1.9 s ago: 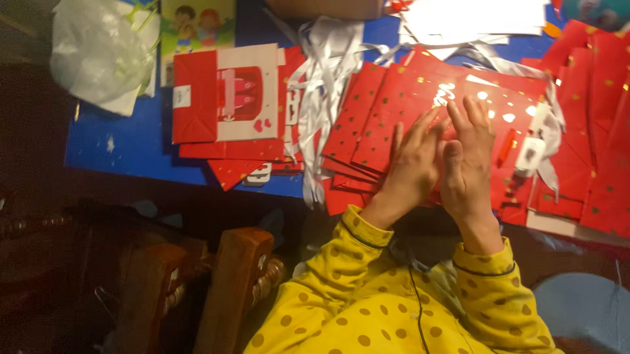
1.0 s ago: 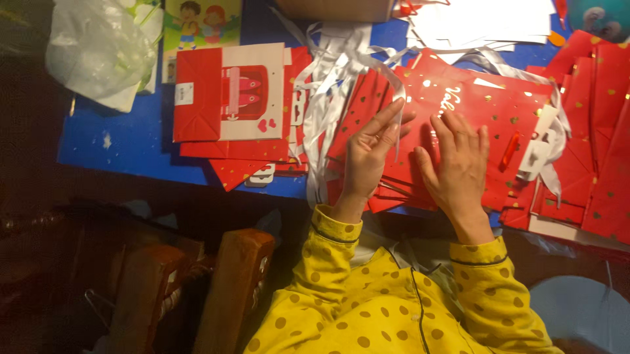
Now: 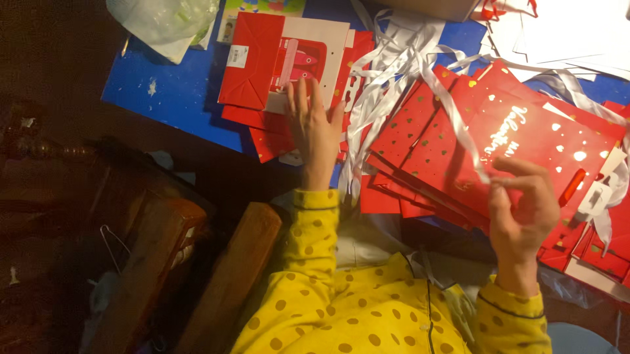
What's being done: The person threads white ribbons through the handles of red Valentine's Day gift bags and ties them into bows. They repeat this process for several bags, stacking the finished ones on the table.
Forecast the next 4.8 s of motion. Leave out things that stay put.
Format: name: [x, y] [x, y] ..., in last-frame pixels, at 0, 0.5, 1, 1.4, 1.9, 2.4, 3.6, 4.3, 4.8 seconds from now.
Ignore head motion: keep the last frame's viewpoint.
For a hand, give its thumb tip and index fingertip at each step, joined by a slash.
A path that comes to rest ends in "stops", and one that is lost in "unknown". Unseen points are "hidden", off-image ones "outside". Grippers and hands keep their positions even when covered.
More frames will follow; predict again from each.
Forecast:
red and white 'Packed with Love' gift bag: [283, 65] [273, 71] [468, 143] [486, 135] [490, 119] [489, 109] [514, 94] [510, 105] [511, 105]
white ribbon: [453, 113] [395, 118] [516, 213] [544, 215] [542, 196] [546, 181] hidden [589, 123] [576, 126]
left hand: [341, 102]/[313, 79] [312, 95]/[306, 89] [487, 196]/[500, 164] [510, 171]/[505, 170] [512, 158]/[500, 159] [508, 151]/[497, 155] [535, 135]/[521, 140] [524, 144]/[518, 151] [520, 142]/[516, 149]
right hand: [493, 181]/[493, 180] [402, 193]/[401, 192] [564, 197]/[567, 198] outside [586, 225]/[592, 220] [609, 215]/[609, 213] [531, 203]/[522, 198] [560, 150]/[566, 138] [547, 148]/[552, 144]

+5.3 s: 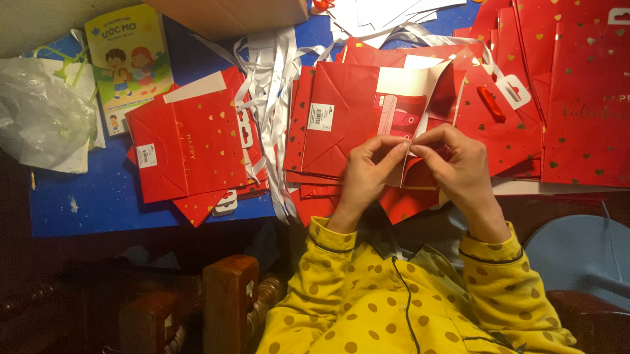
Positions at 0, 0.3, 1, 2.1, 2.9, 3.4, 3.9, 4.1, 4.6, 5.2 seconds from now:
white ribbon: [420, 128] [402, 143] [389, 136] [383, 127] [357, 125] [350, 123] [346, 123] [344, 123] [337, 127] [337, 132]
left hand: [405, 145]/[410, 140] [384, 134]/[388, 132] [377, 132]/[385, 133] [381, 134]/[396, 136] [381, 131]/[387, 119] [380, 129]/[386, 129] [381, 130]/[385, 134] [389, 135]/[393, 132] [388, 137]/[390, 135] [380, 135]/[386, 136]
right hand: [418, 147]/[418, 145] [418, 147]/[419, 145] [420, 145]/[419, 143] [413, 145]/[412, 145] [412, 141]/[411, 139] [411, 140]/[410, 140] [410, 141]/[409, 140] [410, 142]/[409, 140] [408, 142]/[408, 140] [414, 139]/[427, 109]

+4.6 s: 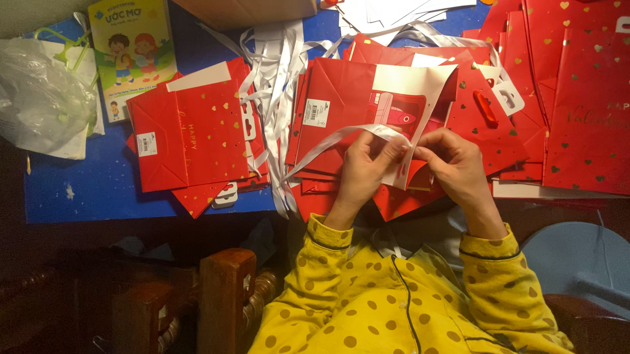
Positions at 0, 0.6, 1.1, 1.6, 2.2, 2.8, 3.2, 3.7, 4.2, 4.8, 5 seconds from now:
white ribbon: [346, 130] [347, 135] [362, 141] [347, 162] [401, 178] stops
left hand: [398, 142]/[400, 140] [390, 139]/[396, 140] [290, 120]/[300, 111] [274, 130]/[286, 109] [413, 114]/[415, 136] [418, 110]/[421, 132] [417, 105]/[416, 129] [423, 109]/[422, 123] [421, 122]/[423, 118] [417, 123]/[418, 113] [419, 122]/[420, 113]
right hand: [417, 148]/[417, 145] [423, 144]/[438, 115] [435, 141]/[452, 105] [441, 140]/[455, 104] [438, 147]/[444, 107] [431, 144]/[435, 109] [442, 114]/[432, 110] [446, 106]/[445, 105] [460, 104]/[460, 104] [445, 116]/[456, 90] [443, 114]/[448, 104]

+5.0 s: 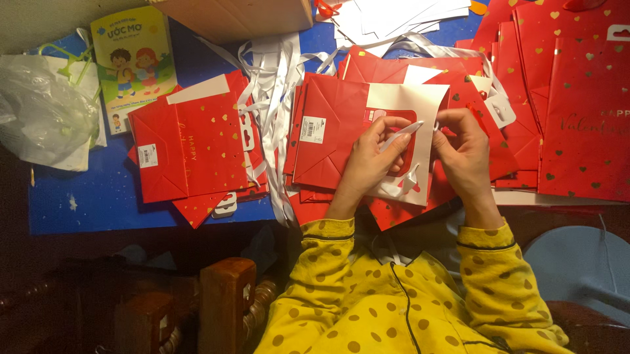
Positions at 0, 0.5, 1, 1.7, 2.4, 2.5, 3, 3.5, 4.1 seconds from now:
white ribbon: [393, 188] [393, 183] [393, 171] [378, 150] [379, 154] [379, 154] [391, 125] [404, 125] [409, 132]
left hand: [407, 137]/[409, 127] [407, 136]/[407, 125] [400, 133]/[401, 118] [373, 120]/[377, 107] [376, 122]/[380, 109] [377, 122]/[381, 109] [387, 125]/[386, 109] [392, 132]/[390, 113] [397, 141]/[395, 119]
right hand: [430, 129]/[435, 118] [429, 129]/[427, 126] [442, 119]/[447, 101] [440, 120]/[436, 121] [440, 117]/[436, 115] [440, 120]/[439, 116] [453, 115]/[456, 103] [485, 107]/[475, 110] [470, 119]/[466, 113]

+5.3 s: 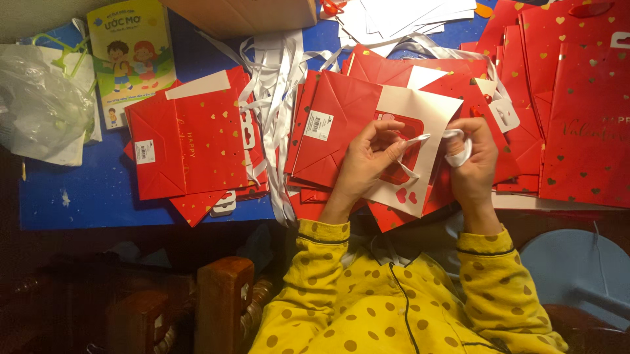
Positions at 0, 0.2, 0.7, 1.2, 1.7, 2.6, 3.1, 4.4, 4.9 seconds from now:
red and white 'Packed with Love' gift bag: [374, 140] [374, 140] [373, 140] [373, 140] [370, 138] [356, 124] [375, 136] [382, 147] [371, 134]
white ribbon: [417, 140] [417, 140] [421, 142] [427, 145] [423, 138] [391, 135] [415, 149] [475, 164] hidden
left hand: [403, 145]/[403, 128] [403, 146]/[402, 129] [416, 156]/[408, 130] [443, 177]/[417, 123] [420, 162]/[416, 132] [374, 168]/[385, 135] [396, 184]/[409, 150] [386, 209]/[383, 204] [397, 163]/[392, 139]
right hand: [450, 131]/[449, 130] [436, 139]/[440, 130] [461, 133]/[458, 133] [474, 128]/[467, 127] [458, 131]/[458, 126] [410, 178]/[397, 163] [413, 189]/[403, 160] [440, 168]/[448, 135] [435, 160]/[438, 135]

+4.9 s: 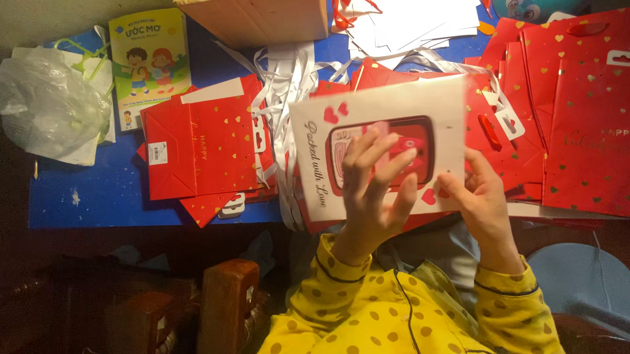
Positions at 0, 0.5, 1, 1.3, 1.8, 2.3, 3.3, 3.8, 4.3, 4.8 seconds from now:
red and white 'Packed with Love' gift bag: [382, 149] [381, 146] [381, 144] [379, 136] stops
white ribbon: hidden hidden hidden hidden [297, 119] [326, 107] [466, 179] [464, 179] [461, 188] [465, 185]
left hand: [412, 177]/[408, 155] [424, 168]/[421, 144] [320, 139]/[315, 126] [293, 144]/[285, 128] [297, 138]/[291, 134] [331, 128]/[327, 121] [460, 222]/[465, 208] [443, 142]/[441, 130] [470, 151]/[433, 104] [443, 150]/[426, 114]
right hand: [442, 176]/[446, 152] [453, 161]/[459, 136] [414, 159]/[415, 135] [411, 155]/[410, 130] [409, 152]/[411, 126] [470, 130]/[449, 111] [468, 136]/[470, 121] [478, 137]/[479, 130] [494, 128]/[489, 119] [483, 127]/[478, 120]

